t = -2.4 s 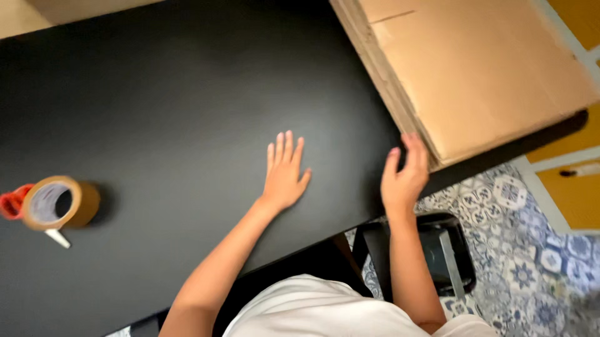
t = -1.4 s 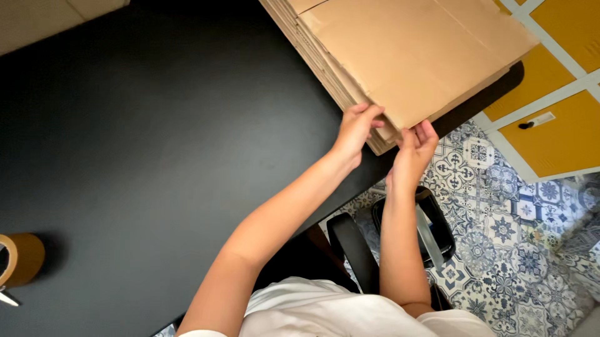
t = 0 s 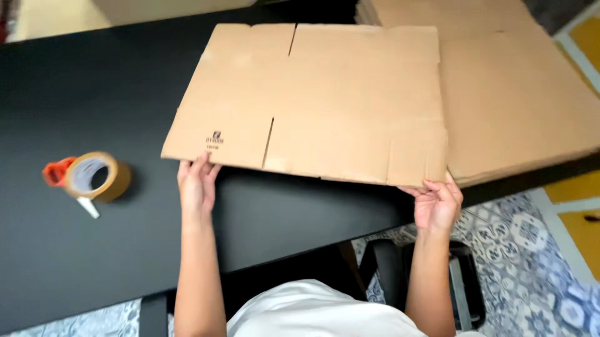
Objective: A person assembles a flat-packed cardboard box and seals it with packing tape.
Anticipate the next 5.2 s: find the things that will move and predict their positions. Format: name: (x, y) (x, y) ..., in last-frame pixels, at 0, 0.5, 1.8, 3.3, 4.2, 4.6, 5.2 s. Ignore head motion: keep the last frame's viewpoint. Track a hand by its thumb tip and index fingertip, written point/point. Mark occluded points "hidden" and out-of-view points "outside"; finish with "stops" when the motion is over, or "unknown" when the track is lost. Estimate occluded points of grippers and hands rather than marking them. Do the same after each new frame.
brown cardboard box: (314, 103) (232, 133) (223, 130) (179, 112) (199, 107) (168, 105) (157, 108)
left hand: (206, 150)/(198, 142) (164, 220)/(138, 211) (183, 222)/(125, 189) (166, 222)/(165, 217) (65, 257)/(42, 183) (140, 200)/(131, 178) (125, 201)/(118, 173)
right hand: (426, 183)/(434, 166) (372, 180)/(376, 159) (360, 159)/(368, 142) (307, 162)/(312, 138) (327, 158)/(339, 129) (331, 166)/(341, 130) (340, 172)/(332, 136)

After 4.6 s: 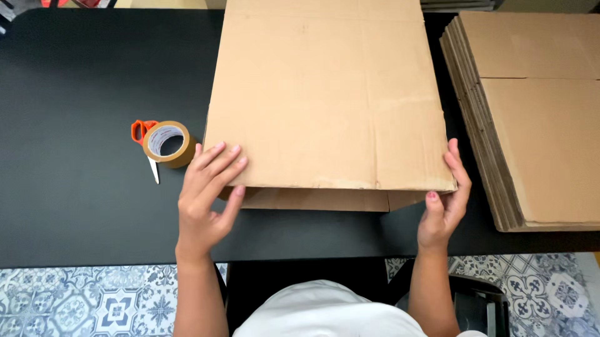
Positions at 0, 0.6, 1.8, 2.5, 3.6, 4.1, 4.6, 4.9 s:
brown cardboard box: (326, 103) (319, 104) (329, 104) (321, 106) (324, 97) (322, 95) (323, 94) (322, 90)
left hand: (246, 182)/(246, 161) (229, 180)/(235, 153) (191, 188)/(210, 164) (228, 151)/(197, 93) (233, 144)/(204, 61) (232, 137)/(205, 66) (241, 140)/(212, 65) (245, 141)/(219, 64)
right hand: (434, 188)/(451, 155) (450, 198)/(439, 159) (432, 168)/(483, 141) (486, 149)/(444, 137) (421, 159)/(422, 81) (417, 163)/(424, 83) (411, 158)/(417, 78) (402, 152)/(430, 80)

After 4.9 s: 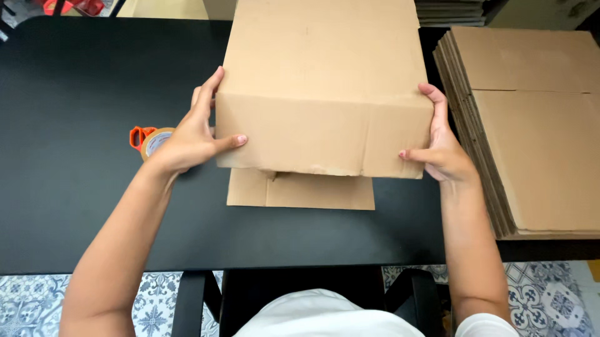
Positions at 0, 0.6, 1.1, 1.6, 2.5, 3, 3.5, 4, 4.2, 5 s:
brown cardboard box: (321, 95) (314, 86) (294, 84) (291, 93) (314, 108) (307, 118) (305, 124) (307, 138) stops
left hand: (245, 144)/(221, 69) (243, 138)/(246, 79) (236, 140)/(232, 78) (236, 135)/(229, 94) (239, 193)/(235, 187) (232, 205)/(212, 203) (175, 226)/(159, 195) (167, 246)/(229, 172) (159, 222)/(227, 177) (205, 173)/(238, 139)
right hand: (397, 156)/(424, 87) (374, 156)/(372, 95) (354, 145)/(343, 90) (350, 137)/(345, 90) (368, 213)/(388, 202) (371, 207)/(401, 181) (409, 223)/(437, 196) (466, 221)/(382, 168) (471, 218)/(404, 157) (401, 173)/(423, 128)

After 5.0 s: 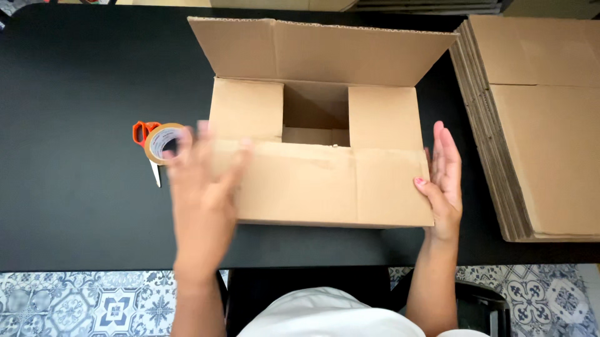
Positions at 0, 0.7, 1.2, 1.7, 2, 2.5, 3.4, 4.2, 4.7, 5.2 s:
brown cardboard box: (317, 140) (314, 141) (310, 154) (309, 158) (308, 158) (312, 169) stops
roll of brown packing tape: (168, 144) (168, 144) (168, 144) (168, 144) (168, 144) (172, 147) (284, 141) (298, 127) (302, 125) (316, 135)
left hand: (212, 179)/(247, 144) (321, 199)/(321, 159) (325, 207)/(322, 165) (327, 212)/(323, 169) (172, 171)/(168, 153) (189, 165)/(181, 160) (283, 181)/(270, 175) (299, 162)/(288, 150) (314, 172)/(299, 156) (320, 175)/(314, 159)
right hand: (419, 179)/(445, 132) (474, 73)/(527, 22) (406, 148)/(391, 129) (389, 175)/(381, 147) (391, 173)/(383, 145) (391, 176)/(382, 149) (394, 184)/(383, 155) (386, 177)/(379, 150) (296, 164)/(297, 136) (317, 147)/(309, 129)

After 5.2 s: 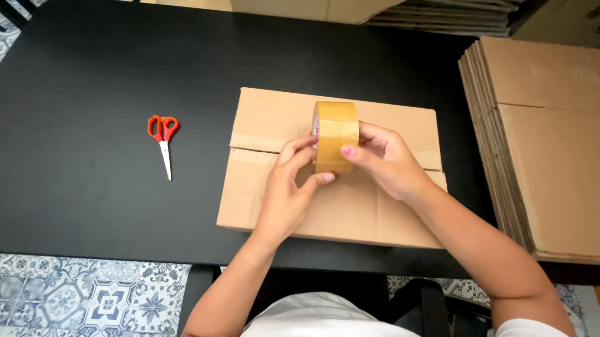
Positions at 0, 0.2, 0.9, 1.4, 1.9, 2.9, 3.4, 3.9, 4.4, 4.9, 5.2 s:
roll of brown packing tape: (336, 138) (340, 141) (338, 139) (339, 140) (340, 143) (340, 146) (342, 149) (341, 157) (337, 158) (335, 150) (330, 159)
left hand: (337, 176)/(331, 161) (338, 179)/(335, 164) (344, 178)/(336, 164) (343, 180)/(337, 166) (345, 183)/(338, 169) (345, 186)/(339, 172) (339, 188)/(339, 171) (347, 198)/(341, 186) (347, 198)/(343, 179) (345, 194)/(336, 183) (336, 191)/(341, 173)
right hand: (338, 148)/(330, 131) (362, 122)/(341, 133) (377, 117)/(357, 118) (349, 145)/(356, 124) (351, 149)/(343, 127) (350, 152)/(345, 141) (348, 161)/(353, 118) (335, 185)/(343, 128) (334, 186)/(333, 136) (342, 171)/(343, 118) (335, 187)/(324, 151)

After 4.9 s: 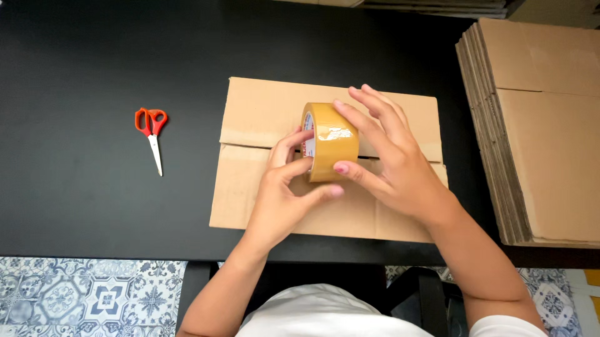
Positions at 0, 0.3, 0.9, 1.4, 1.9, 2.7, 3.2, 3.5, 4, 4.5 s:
roll of brown packing tape: (330, 142) (324, 152) (337, 154) (324, 143) (349, 162) (349, 165) (350, 160) (349, 159) (343, 166) (341, 166)
left hand: (341, 188)/(332, 176) (331, 185)/(336, 166) (335, 198)/(339, 186) (331, 197)/(329, 174) (341, 199)/(343, 188) (336, 198)/(344, 190) (333, 193)/(343, 190) (333, 194)/(341, 188) (337, 204)/(334, 197) (346, 199)/(327, 197)
right hand: (337, 164)/(338, 108) (330, 181)/(318, 144) (383, 127)/(338, 114) (362, 130)/(333, 122) (365, 126)/(346, 125) (352, 137)/(340, 119) (359, 127)/(346, 115) (359, 130)/(347, 115) (347, 172)/(336, 166) (347, 187)/(335, 163)

